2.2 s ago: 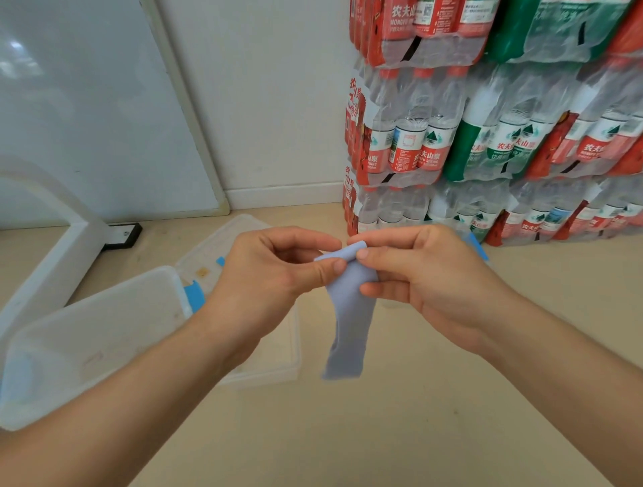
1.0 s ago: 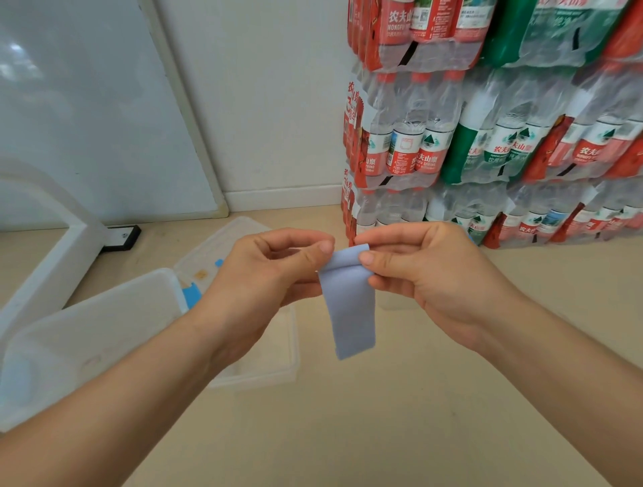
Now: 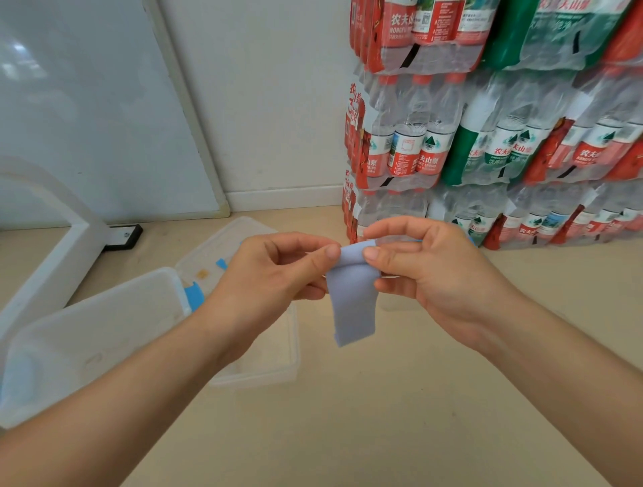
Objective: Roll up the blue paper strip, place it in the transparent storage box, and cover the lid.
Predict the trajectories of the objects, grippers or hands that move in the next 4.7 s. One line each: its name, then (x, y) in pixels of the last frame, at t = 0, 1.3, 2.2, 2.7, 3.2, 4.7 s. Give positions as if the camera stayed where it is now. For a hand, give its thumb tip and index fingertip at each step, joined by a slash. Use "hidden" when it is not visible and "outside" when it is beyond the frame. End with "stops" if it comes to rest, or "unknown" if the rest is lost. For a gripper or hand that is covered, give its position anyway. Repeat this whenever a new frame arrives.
blue paper strip: (353, 288) (354, 306) (361, 314) (356, 290) (353, 296) (358, 298)
left hand: (336, 250)/(343, 250) (365, 334)/(382, 263) (340, 326)/(388, 260) (351, 271)/(357, 260) (347, 278)/(340, 250) (363, 308)/(370, 237)
right hand: (361, 254)/(360, 239) (357, 277)/(339, 247) (345, 284)/(334, 289) (356, 253)/(338, 256) (358, 268)/(344, 252) (369, 251)/(348, 240)

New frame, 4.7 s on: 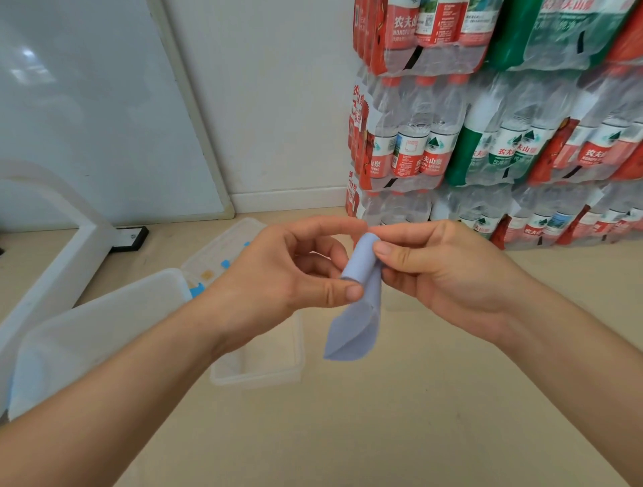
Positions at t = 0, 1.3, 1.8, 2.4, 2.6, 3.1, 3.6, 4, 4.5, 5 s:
blue paper strip: (363, 298) (361, 278) (352, 281) (344, 282) (342, 291) (361, 255) (346, 281) (344, 285) (354, 278) (367, 278)
left hand: (367, 307)/(374, 237) (360, 260)/(362, 250) (351, 271)/(359, 241) (347, 255)/(352, 235) (360, 271)/(369, 235) (377, 269)/(341, 252) (348, 256)/(339, 253) (355, 266)/(357, 249) (352, 242)/(349, 247) (357, 251)/(347, 249)
right hand: (373, 252)/(352, 241) (368, 240)/(346, 252) (367, 248)/(347, 251) (366, 259)/(355, 247) (356, 268)/(340, 263) (378, 243)/(355, 244) (365, 264)/(353, 229) (355, 270)/(344, 258) (360, 252)/(349, 245) (369, 259)/(359, 246)

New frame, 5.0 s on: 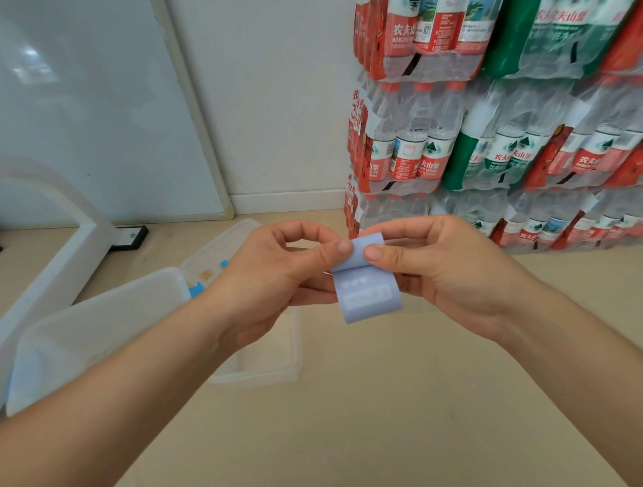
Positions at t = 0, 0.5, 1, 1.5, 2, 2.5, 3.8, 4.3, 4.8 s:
blue paper strip: (363, 276) (366, 272) (353, 262) (357, 259) (364, 252) (364, 239) (322, 238) (207, 248) (219, 346)
small clear plastic tub: (259, 351) (259, 351) (259, 351) (259, 351) (259, 351) (259, 351) (259, 351) (259, 351) (253, 328)
left hand: (354, 250)/(344, 248) (352, 252)/(345, 246) (352, 246)/(348, 236) (367, 272)/(358, 241) (356, 245)/(357, 244) (362, 266)/(356, 235) (305, 225)/(307, 219) (177, 251)/(190, 241) (220, 383)/(214, 368)
right hand: (365, 258)/(356, 245) (370, 250)/(360, 241) (362, 269)/(359, 233) (360, 269)/(351, 245) (368, 264)/(370, 237) (375, 248)/(361, 222) (338, 256)/(321, 235) (216, 255)/(218, 242) (221, 354)/(228, 345)

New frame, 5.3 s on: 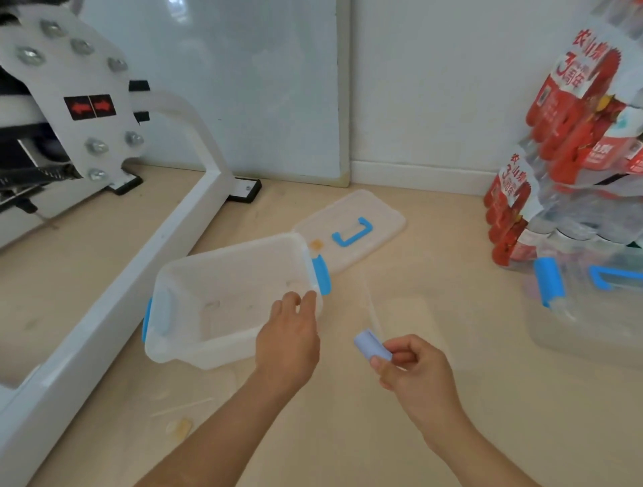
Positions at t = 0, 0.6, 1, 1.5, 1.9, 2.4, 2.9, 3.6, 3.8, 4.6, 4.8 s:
blue paper strip: (372, 346) (467, 297) (410, 298) (397, 310) (385, 325) (336, 332) (309, 325) (290, 323) (287, 323) (284, 335) (288, 337)
translucent storage box with blue latches: (233, 301) (342, 334) (331, 349) (331, 349) (331, 349) (331, 349) (340, 335) (333, 330) (334, 331) (339, 331) (339, 333)
left hand: (308, 323)/(311, 287) (424, 439)/(427, 398) (432, 332)/(416, 261) (404, 327)/(417, 285) (404, 347)/(399, 306) (331, 343)/(337, 326) (258, 302)/(261, 280) stops
right hand: (372, 361)/(381, 354) (463, 304)/(474, 300) (408, 307)/(410, 309) (401, 320)/(400, 318) (392, 334)/(398, 320) (336, 334)/(339, 314) (309, 323)/(302, 321) (291, 325)/(280, 325) (295, 324)/(294, 322) (291, 330)/(285, 332) (293, 332)/(284, 318)

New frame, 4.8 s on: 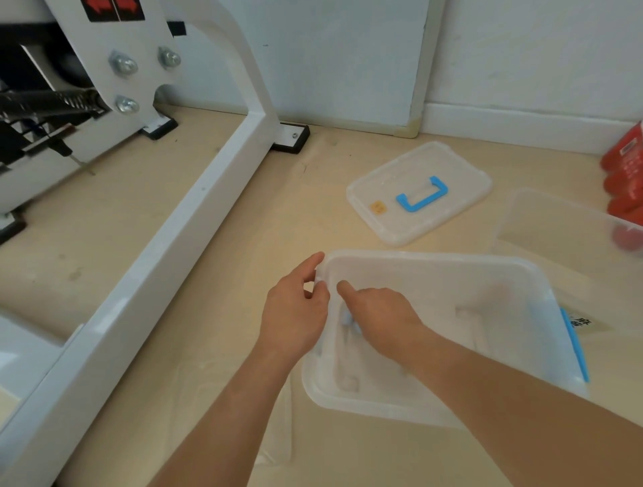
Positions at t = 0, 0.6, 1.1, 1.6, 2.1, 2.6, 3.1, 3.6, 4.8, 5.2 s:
blue paper strip: (347, 317) (350, 310) (353, 304) (356, 307) (356, 307) (356, 307) (356, 307) hidden hidden hidden
translucent storage box with blue latches: (442, 336) (443, 335) (443, 337) (431, 345) (431, 345) (464, 334) (440, 326) (440, 326) (436, 368) (438, 369)
translucent lid with blue handle: (419, 192) (419, 192) (419, 192) (419, 192) (419, 192) (417, 186) (447, 117) (469, 329) (436, 336) (437, 337)
left hand: (321, 278)/(321, 248) (320, 277)/(323, 247) (320, 280)/(324, 249) (318, 250)/(329, 230) (406, 219)/(403, 219) (400, 240)/(409, 215) (377, 177)/(402, 149) (339, 404)/(386, 371) (320, 343)/(312, 314) (325, 334)/(317, 332)
right hand: (358, 315)/(347, 297) (360, 310)/(359, 299) (366, 315)/(362, 299) (386, 295)/(394, 297) (461, 240)/(453, 233) (554, 258)/(535, 248) outside/(632, 169) (619, 351)/(593, 330) (545, 318)/(556, 325) (538, 318)/(555, 325)

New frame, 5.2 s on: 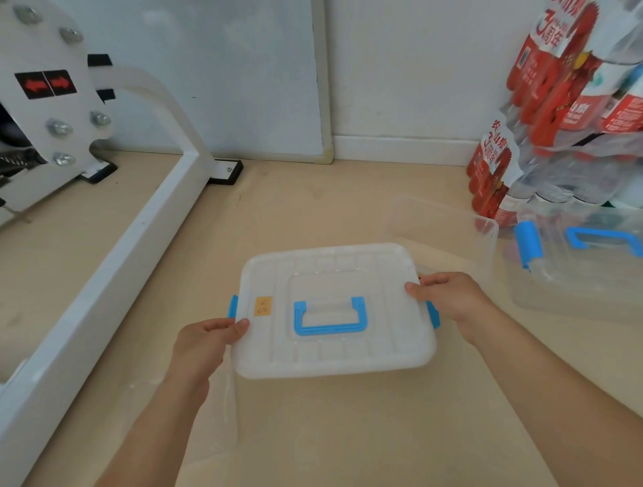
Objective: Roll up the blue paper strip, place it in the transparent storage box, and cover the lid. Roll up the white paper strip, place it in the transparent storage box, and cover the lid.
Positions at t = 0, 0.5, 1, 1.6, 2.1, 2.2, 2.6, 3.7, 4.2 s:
left hand: (248, 322)/(242, 321) (246, 324)/(245, 313) (242, 318)/(237, 323) outside outside outside outside unknown
right hand: (400, 285)/(413, 288) (407, 284)/(415, 291) (412, 293)/(419, 289) (526, 407)/(495, 357) outside outside outside unknown

